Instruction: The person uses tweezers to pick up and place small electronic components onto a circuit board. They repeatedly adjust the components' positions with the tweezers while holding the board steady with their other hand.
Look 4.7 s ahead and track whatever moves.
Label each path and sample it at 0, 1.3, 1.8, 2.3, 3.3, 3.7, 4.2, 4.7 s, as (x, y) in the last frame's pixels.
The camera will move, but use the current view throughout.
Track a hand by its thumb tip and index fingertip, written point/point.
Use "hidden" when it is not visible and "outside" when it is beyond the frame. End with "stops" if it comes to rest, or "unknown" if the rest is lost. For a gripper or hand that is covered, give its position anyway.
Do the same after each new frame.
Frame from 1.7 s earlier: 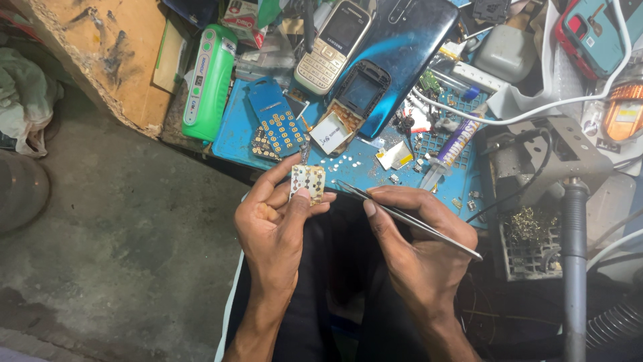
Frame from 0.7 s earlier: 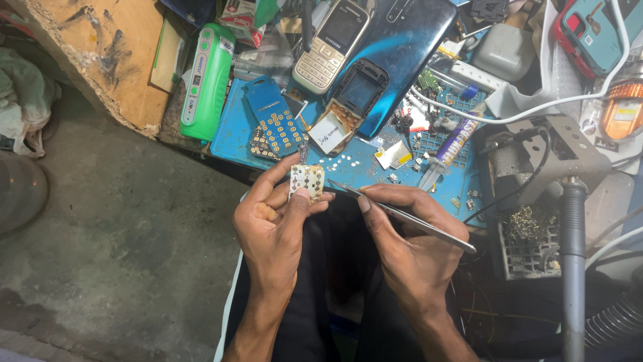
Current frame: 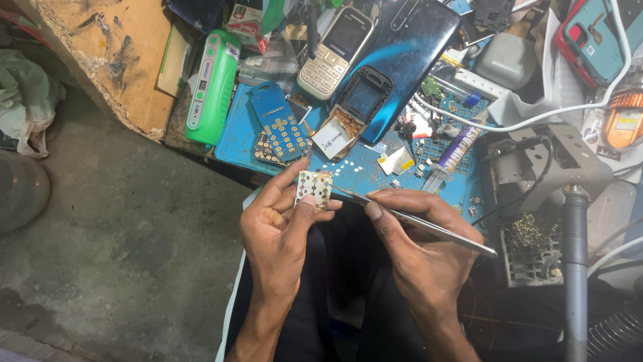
metal tweezers: (417, 221) (408, 227) (412, 228) (415, 224) (416, 220) (418, 224) (412, 218) (406, 215)
right hand: (377, 206)/(384, 195) (364, 210)/(372, 203) (369, 209)/(376, 202) (375, 207)/(380, 197) (377, 202)/(383, 192) (379, 204)/(387, 192) (372, 199)/(381, 185) (367, 196)/(377, 183)

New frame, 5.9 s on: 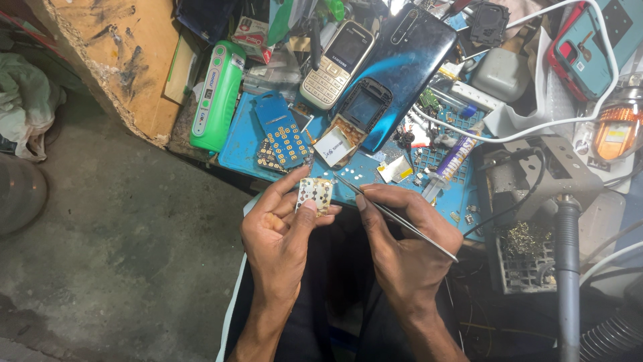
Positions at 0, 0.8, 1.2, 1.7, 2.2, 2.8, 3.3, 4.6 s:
metal tweezers: (398, 218) (401, 218) (399, 219) (407, 223) (402, 238) (393, 245) (393, 248) (401, 238)
right hand: (362, 198)/(370, 190) (365, 197)/(373, 189) (363, 200)/(369, 191) (368, 203)/(376, 194) (361, 218)/(370, 213) (353, 223)/(360, 220) (354, 225)/(359, 223) (359, 221)/(368, 214)

